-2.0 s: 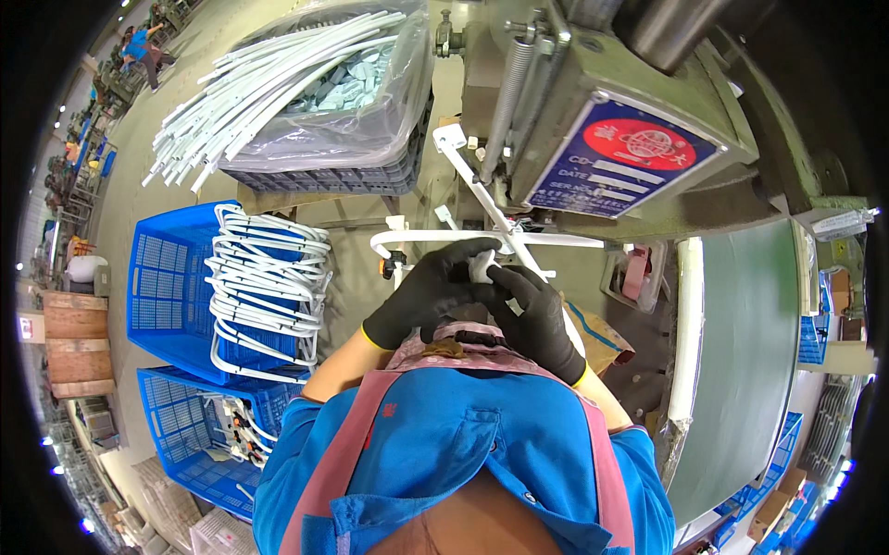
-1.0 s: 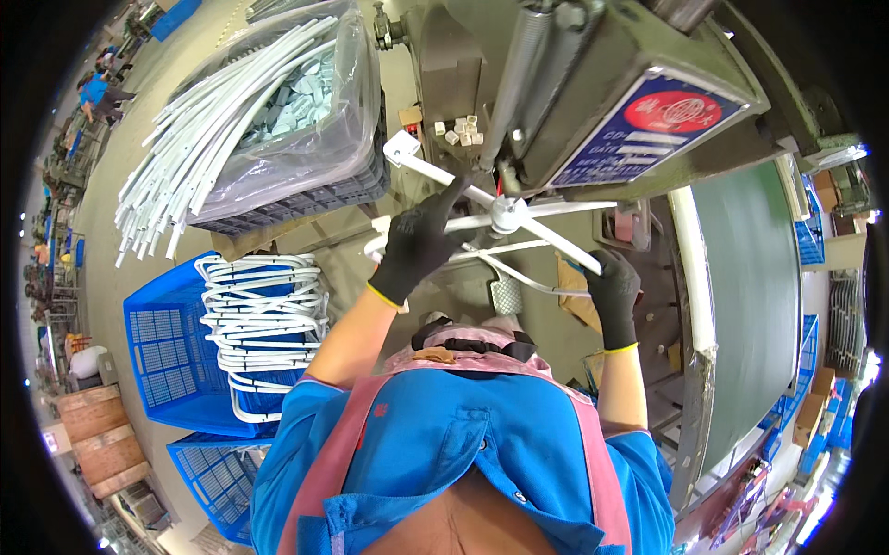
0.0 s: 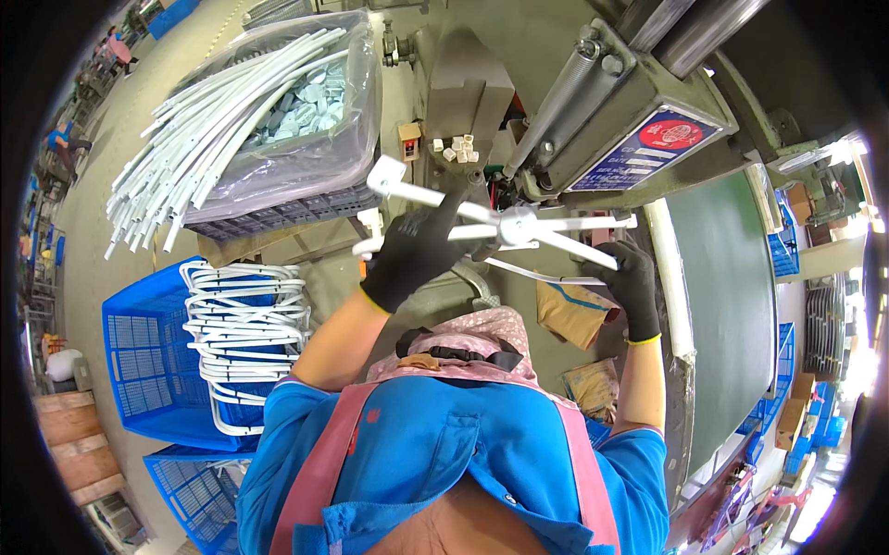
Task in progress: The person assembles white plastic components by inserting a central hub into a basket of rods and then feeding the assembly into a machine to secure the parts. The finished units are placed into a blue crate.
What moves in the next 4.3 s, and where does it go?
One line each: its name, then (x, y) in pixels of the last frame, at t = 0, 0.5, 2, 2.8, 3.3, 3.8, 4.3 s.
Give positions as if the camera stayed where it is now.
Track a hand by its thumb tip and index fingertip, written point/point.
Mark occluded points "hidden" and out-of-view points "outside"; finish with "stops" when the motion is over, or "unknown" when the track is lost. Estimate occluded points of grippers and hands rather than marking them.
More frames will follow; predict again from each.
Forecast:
white folding tube frame: (511, 233) (435, 304) (419, 301) (420, 302) (388, 304) (432, 314) (424, 300)
round white plastic hub cap: (518, 226) (421, 310) (411, 302) (420, 302) (394, 298) hidden hidden
curved white rod: hidden hidden hidden (215, 131) (179, 148) (298, 272) (360, 243)
left hand: (468, 248)/(461, 194) (401, 336)/(376, 315) (380, 344)/(357, 310) (213, 128)/(215, 124) (233, 232)/(227, 225) (428, 265)/(428, 268) (394, 246)/(396, 236)
right hand: (592, 262)/(601, 250) (551, 217)/(536, 223) (519, 214)/(507, 220) (560, 250)/(553, 250) (448, 275)/(444, 237) (460, 284)/(455, 252) (504, 271)/(501, 250)

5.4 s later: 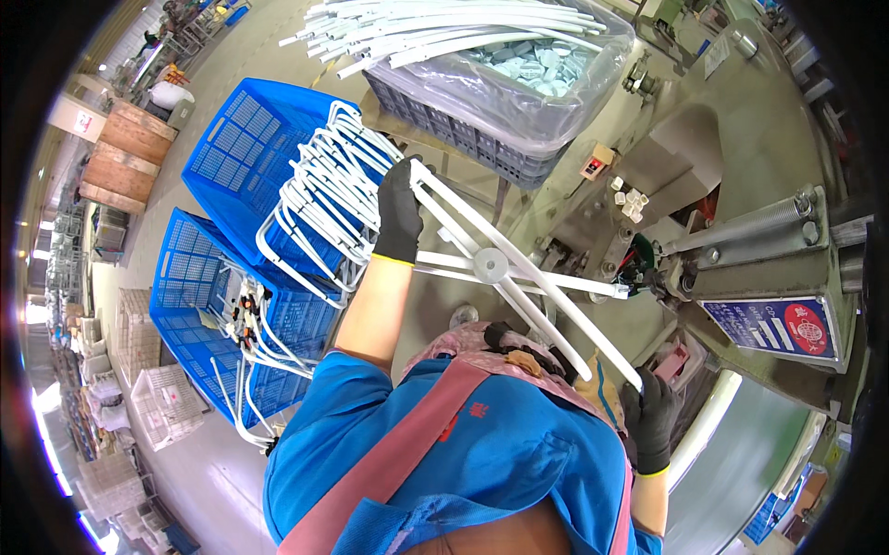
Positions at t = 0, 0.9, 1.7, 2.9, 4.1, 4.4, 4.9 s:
white folding tube frame: (493, 271) (507, 280) (503, 274) (507, 254) (504, 263) (530, 309) (512, 325)
round white plastic hub cap: (490, 265) (481, 273) (479, 268) (488, 244) hidden hidden hidden
curved white rod: (528, 268) (530, 237) (527, 236) (529, 248) hidden hidden hidden
left hand: (401, 165)/(422, 167) (526, 249)/(527, 230) (521, 240)/(525, 221) (440, 237)/(473, 207) (430, 148)/(427, 144) (520, 73)/(525, 70) (514, 88)/(529, 80)
right hand: (626, 384)/(635, 375) (616, 309)/(621, 285) (610, 329)/(625, 291) (611, 300)/(616, 295) (579, 391)/(581, 382) (572, 397)/(579, 389) (544, 429)/(557, 419)

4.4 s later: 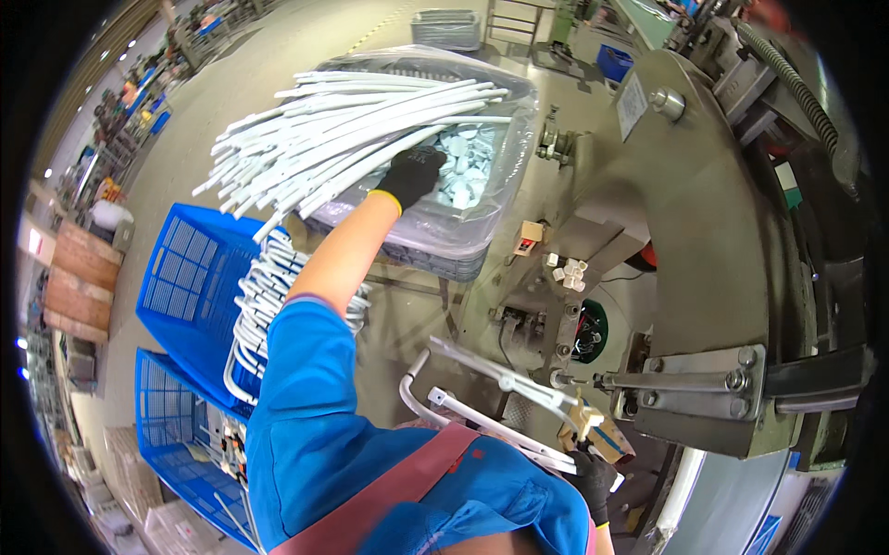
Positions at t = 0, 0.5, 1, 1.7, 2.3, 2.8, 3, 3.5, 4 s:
white folding tube frame: (500, 402) (488, 416) (508, 417) (516, 433) (549, 430) (536, 396) (531, 375) (528, 368) (523, 370)
curved white rod: hidden hidden hidden (500, 436) (542, 440) (529, 404) (530, 384) (528, 374) (522, 361)
round white plastic hub cap: hidden hidden (458, 163) (574, 361) (578, 377) (575, 386) stops
left hand: (431, 173)/(436, 167) (429, 184)/(443, 170) (461, 180)/(462, 165) (560, 377)/(575, 354) (574, 382)/(582, 352) (487, 360)/(482, 346) (438, 352)/(435, 357) (446, 342)/(436, 344) (460, 345)/(446, 342)
right hand: (563, 466)/(566, 457) (547, 496)/(556, 484) (554, 485)/(562, 475) (564, 473)/(576, 462) (611, 453)/(617, 437) (624, 416)/(626, 396) (613, 399)/(620, 377) (605, 389)/(615, 372) (622, 383)/(622, 368)

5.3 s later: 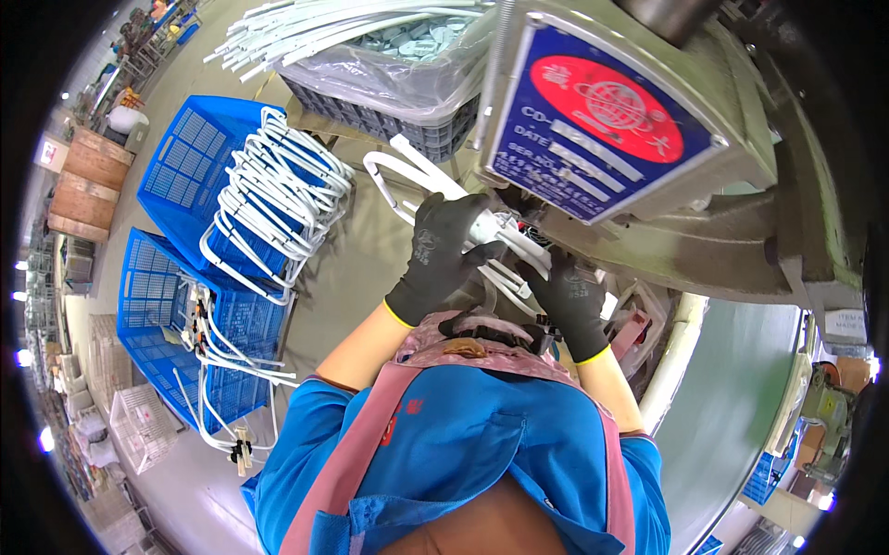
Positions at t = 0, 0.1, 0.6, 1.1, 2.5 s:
white folding tube frame: (465, 215) (470, 214) (472, 218) (461, 216) (501, 304)
curved white rod: hidden hidden hidden (466, 203) (500, 307)
round white plastic hub cap: (483, 228) (502, 226) (507, 232) (517, 238) (531, 382)
left hand: (496, 249)/(478, 203) (518, 249)/(504, 207) (478, 204)/(481, 170) (414, 143)/(418, 150) (500, 213)/(505, 221)
right hand: (527, 267)/(550, 249) (522, 271)/(543, 252) (527, 272)/(554, 245) (538, 270)/(561, 253) (516, 393)/(536, 386)

